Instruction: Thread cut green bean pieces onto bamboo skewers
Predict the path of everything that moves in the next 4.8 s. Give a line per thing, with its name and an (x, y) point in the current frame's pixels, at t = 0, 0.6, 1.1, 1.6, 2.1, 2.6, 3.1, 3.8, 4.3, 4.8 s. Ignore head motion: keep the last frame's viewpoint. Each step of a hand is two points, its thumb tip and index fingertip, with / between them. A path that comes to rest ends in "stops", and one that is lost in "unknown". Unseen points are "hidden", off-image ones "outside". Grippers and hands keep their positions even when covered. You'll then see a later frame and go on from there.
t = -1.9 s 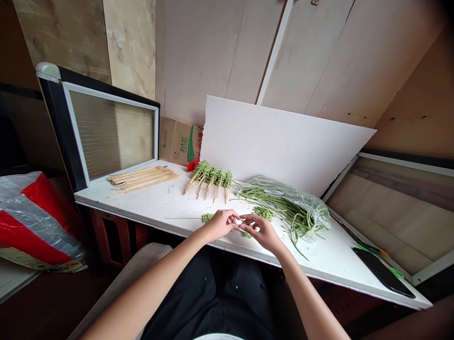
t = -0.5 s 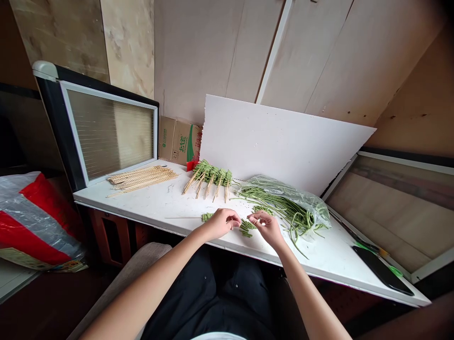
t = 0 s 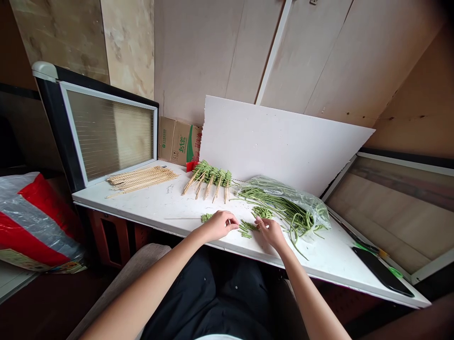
left hand: (239, 227)/(239, 228) (239, 227)/(241, 219) (238, 225)/(240, 226) (235, 230)/(241, 233) (244, 234)/(244, 237) (247, 226)/(244, 230) (245, 217)/(242, 223) (236, 208)/(232, 211) (240, 215)/(235, 213) (241, 222)/(242, 225)
right hand: (256, 217)/(255, 226) (241, 224)/(240, 224) (240, 225)/(241, 225) (241, 230)/(241, 232) (245, 232)/(245, 234) (245, 221)/(245, 225) (253, 215)/(252, 214) (241, 224)/(240, 217) (242, 220)/(243, 221) (247, 218)/(247, 222)

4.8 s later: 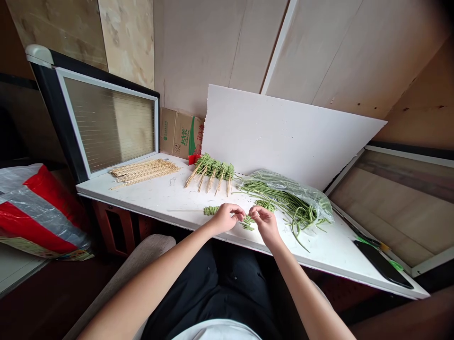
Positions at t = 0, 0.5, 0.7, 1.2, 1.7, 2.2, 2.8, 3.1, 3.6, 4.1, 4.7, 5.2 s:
bamboo skewer with green bean pieces: (206, 211) (206, 211) (206, 211) (206, 211) (206, 211) (206, 211) (206, 211) (206, 211) (206, 211) (207, 210) (215, 212) (231, 212)
left hand: (245, 215)/(246, 218) (244, 209)/(239, 211) (246, 214)/(241, 216) (241, 216)/(235, 215) (245, 235)/(237, 235) (209, 213)/(206, 209) (181, 208)/(180, 204) (191, 213)/(192, 206) (194, 215)/(198, 211) (196, 212)/(195, 212) (204, 210)/(203, 213) (221, 214)/(221, 216)
right hand: (251, 211)/(251, 215) (261, 212)/(261, 216) (266, 208)/(264, 216) (264, 212)/(262, 216) (258, 236)/(253, 233) (262, 226)/(257, 225) (269, 220)/(264, 219) (269, 220)/(264, 219) (268, 221)/(263, 220) (268, 221)/(263, 220) (270, 218)/(264, 218) (273, 218)/(264, 220)

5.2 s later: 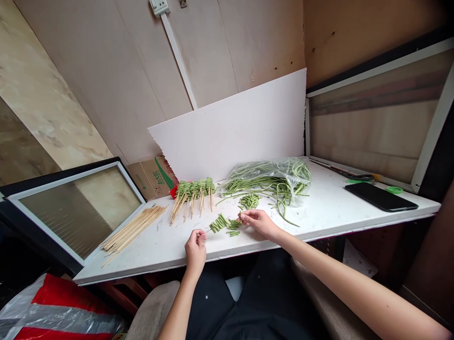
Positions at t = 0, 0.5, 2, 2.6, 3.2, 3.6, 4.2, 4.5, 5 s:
bamboo skewer with green bean pieces: (216, 226) (221, 226) (223, 230) stops
cut green bean piece: (239, 216) (238, 218) (236, 225) (238, 226) (238, 225) (239, 222) (239, 218) (239, 219) (239, 223)
right hand: (241, 215)/(240, 220) (240, 216)/(239, 219) (238, 225)/(240, 228) (238, 227)/(238, 229) (237, 225)/(241, 228) (238, 222)/(241, 225) (240, 217)/(242, 221) (240, 218)/(242, 222) (238, 222)/(243, 225)

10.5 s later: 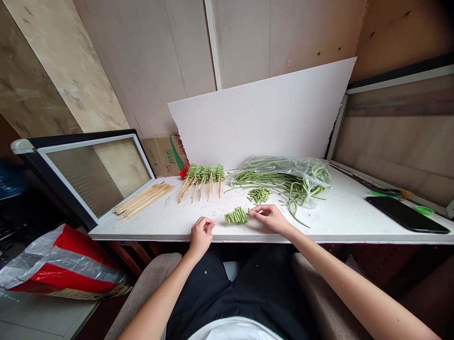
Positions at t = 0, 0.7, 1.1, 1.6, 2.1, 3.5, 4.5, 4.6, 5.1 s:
cut green bean piece: hidden hidden hidden hidden hidden (250, 212) (252, 202) (253, 206) (249, 213)
right hand: (250, 214)/(251, 216) (248, 216)/(252, 219) (247, 218)/(251, 220) (247, 217)/(248, 219) (251, 216)/(248, 214) (250, 213)/(249, 212) (257, 205)/(249, 203) (256, 206)/(249, 207) (250, 215)/(250, 216)

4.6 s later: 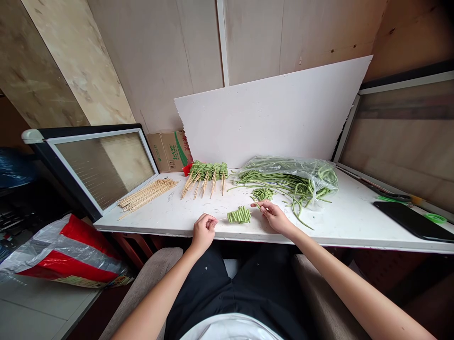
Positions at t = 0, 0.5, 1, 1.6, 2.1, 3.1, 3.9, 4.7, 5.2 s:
bamboo skewer with green bean pieces: (235, 216) (235, 216) (235, 216) (235, 217) (235, 216) (234, 218) (240, 213) (197, 174) (201, 169)
cut green bean piece: (256, 205) (252, 212) (252, 212) (252, 213) (252, 212) (249, 215) hidden hidden hidden
left hand: (215, 220)/(216, 224) (215, 220)/(216, 224) (215, 220)/(216, 224) (214, 221)/(216, 225) (214, 220)/(215, 224) (212, 222)/(214, 225) (215, 219)/(217, 222) (184, 195)/(186, 195) (197, 178)/(197, 178)
right hand: (260, 206)/(253, 206) (253, 214)/(253, 215) (253, 214)/(252, 215) (253, 216)/(252, 217) (254, 214)/(253, 215) (250, 215)/(253, 219) (257, 205)/(257, 209) (260, 203)/(262, 197) (259, 205)/(259, 200)

